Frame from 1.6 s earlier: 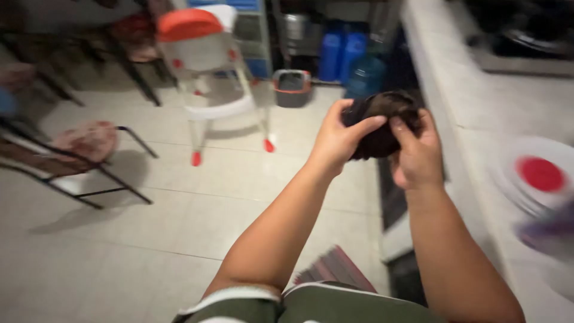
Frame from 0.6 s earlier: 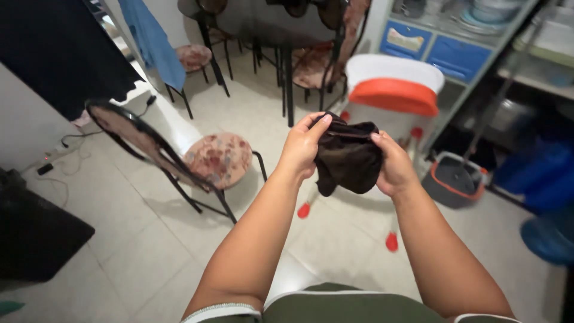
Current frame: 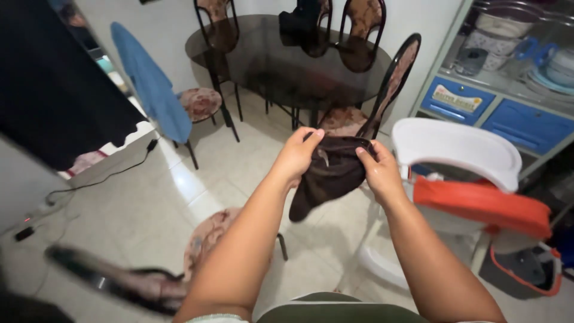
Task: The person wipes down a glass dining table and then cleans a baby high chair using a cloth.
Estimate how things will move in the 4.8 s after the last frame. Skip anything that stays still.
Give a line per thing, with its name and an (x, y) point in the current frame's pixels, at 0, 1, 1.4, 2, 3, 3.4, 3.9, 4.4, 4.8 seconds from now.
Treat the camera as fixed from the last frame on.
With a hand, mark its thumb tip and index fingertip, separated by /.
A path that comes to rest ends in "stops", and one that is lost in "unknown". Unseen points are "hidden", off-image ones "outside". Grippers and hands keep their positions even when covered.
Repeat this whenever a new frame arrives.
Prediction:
dark brown cloth: (330, 170) (321, 45) (318, 42) (307, 81) (320, 78) stops
dark fabric bag: (300, 25) (300, 25) (300, 25) (300, 25) (300, 25) (306, 22) (281, 42) (278, 39) (266, 35)
small dark item with a white band: hidden (343, 46) (343, 46) (343, 46) (343, 46) (341, 48) (326, 37) outside (276, 10)
left hand: (321, 132)/(324, 135) (306, 11)/(303, 20) (303, 1)/(300, 6) (275, 71)/(283, 71) (300, 32)/(301, 30) (290, 26)/(293, 25) (275, 24)/(274, 13) (269, 19)/(269, 18) (257, 36)/(259, 32)
right hand: (359, 149)/(356, 146) (340, 23)/(337, 22) (335, 22)/(335, 23) (318, 87)/(318, 87) (336, 58)/(342, 54) (343, 56)/(351, 50) (324, 47)/(334, 43) (295, 11)/(300, 3) (280, 20)/(282, 20)

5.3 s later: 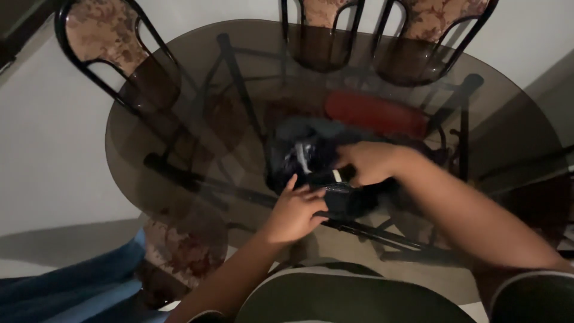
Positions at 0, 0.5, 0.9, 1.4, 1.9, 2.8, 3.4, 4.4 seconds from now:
dark brown cloth: (410, 164) (410, 164) (410, 164) (410, 164) (410, 164) (410, 164) (410, 164) (387, 163)
dark fabric bag: (323, 170) (316, 175) (309, 171) (80, 117) (125, 169) (184, 117) (164, 104) (164, 104)
left hand: (324, 222)/(323, 214) (294, 185)/(264, 144) (275, 180)/(272, 162) (59, 149)/(54, 153) (104, 178)/(105, 182) (138, 133)/(142, 136) (179, 87)/(179, 82) (404, 172)/(401, 147)
right hand: (354, 188)/(333, 171) (366, 190)/(354, 126) (327, 143)/(324, 129) (85, 98)/(79, 67) (121, 129)/(123, 118) (145, 125)/(147, 119) (226, 110)/(226, 100) (416, 156)/(419, 153)

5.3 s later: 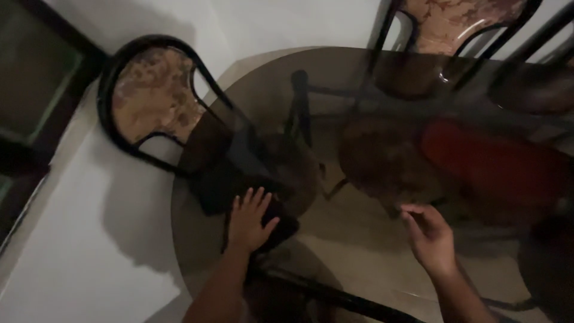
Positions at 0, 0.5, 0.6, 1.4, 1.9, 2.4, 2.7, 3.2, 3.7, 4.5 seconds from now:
dark brown cloth: (262, 223) (335, 140) (398, 166) (270, 98) (479, 111) (276, 82) (224, 141) (378, 206) outside outside
left hand: (270, 216)/(264, 192) (372, 156)/(353, 129) (440, 196)/(432, 170) (283, 96)/(261, 88) (497, 142)/(494, 122) (286, 86)/(266, 77) (237, 137)/(214, 133) (391, 201)/(373, 175) outside outside
right hand: (405, 217)/(404, 210) (450, 215)/(449, 207) (450, 210)/(449, 204) (474, 210)/(473, 207) (521, 199)/(518, 199) (490, 198)/(489, 192) (465, 178)/(466, 173) (492, 206)/(497, 196) outside outside

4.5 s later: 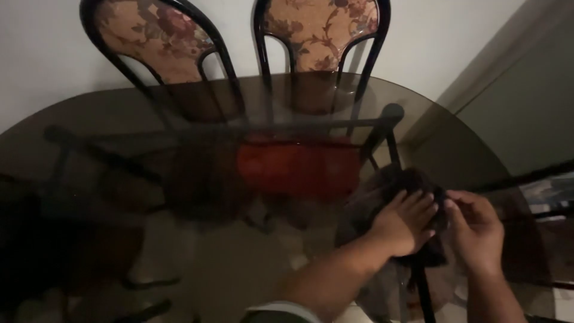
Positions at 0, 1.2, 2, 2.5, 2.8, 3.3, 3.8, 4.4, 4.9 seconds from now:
dark brown cloth: (408, 220) (253, 97) (417, 248) outside (416, 227) outside (441, 175) outside outside
left hand: (430, 227)/(432, 194) (282, 95)/(260, 87) (417, 268)/(417, 243) outside (440, 244)/(436, 211) outside (488, 200)/(479, 170) outside outside
right hand: (449, 205)/(452, 195) (496, 227)/(498, 220) (542, 317)/(544, 304) outside outside outside outside outside outside

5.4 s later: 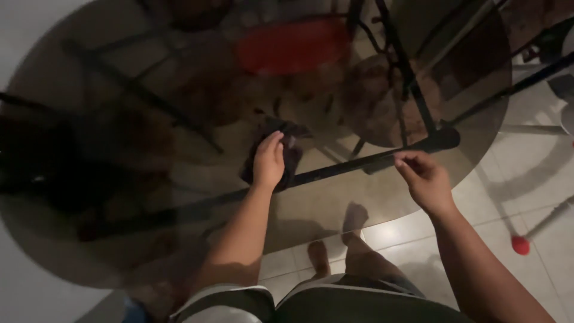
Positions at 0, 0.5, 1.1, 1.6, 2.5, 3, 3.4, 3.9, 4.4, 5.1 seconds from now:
dark brown cloth: (274, 154) (213, 174) (69, 219) (78, 214) (174, 174) (80, 242) (208, 228) (144, 252) (239, 208) (129, 251)
left hand: (282, 145)/(279, 133) (187, 160)/(194, 148) (37, 220)/(36, 219) (92, 205)/(80, 195) (182, 163)/(180, 149) (85, 232)/(76, 223) (216, 223)/(205, 205) (154, 241)/(137, 235) (245, 199)/(238, 177) (139, 240)/(122, 235)
right hand: (398, 162)/(396, 157) (369, 158)/(366, 153) (247, 149)/(244, 148) (181, 165)/(183, 159) (226, 165)/(232, 160) (210, 176)/(213, 171) (258, 198)/(259, 194) (302, 210)/(302, 206) (302, 204)/(302, 200) (323, 202)/(323, 198)

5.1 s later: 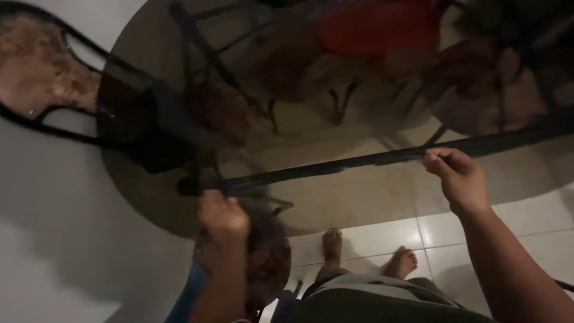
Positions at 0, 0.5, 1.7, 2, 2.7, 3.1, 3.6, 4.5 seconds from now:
dark brown cloth: (224, 208) (409, 170) (480, 154) (391, 150) (487, 176) (494, 147) (463, 120) (440, 179)
left hand: (231, 198)/(218, 192) (418, 162)/(402, 143) (481, 131)/(489, 117) (390, 144)/(389, 128) (481, 207)/(501, 176) (488, 141)/(488, 116) (477, 127)/(468, 101) (446, 184)/(437, 168)
right hand: (430, 158)/(427, 155) (537, 176)/(530, 172) (502, 206)/(494, 208) (473, 212)/(456, 211) (475, 213)/(466, 214) (493, 204)/(476, 198) (497, 201)/(481, 192) (483, 206)/(470, 202)

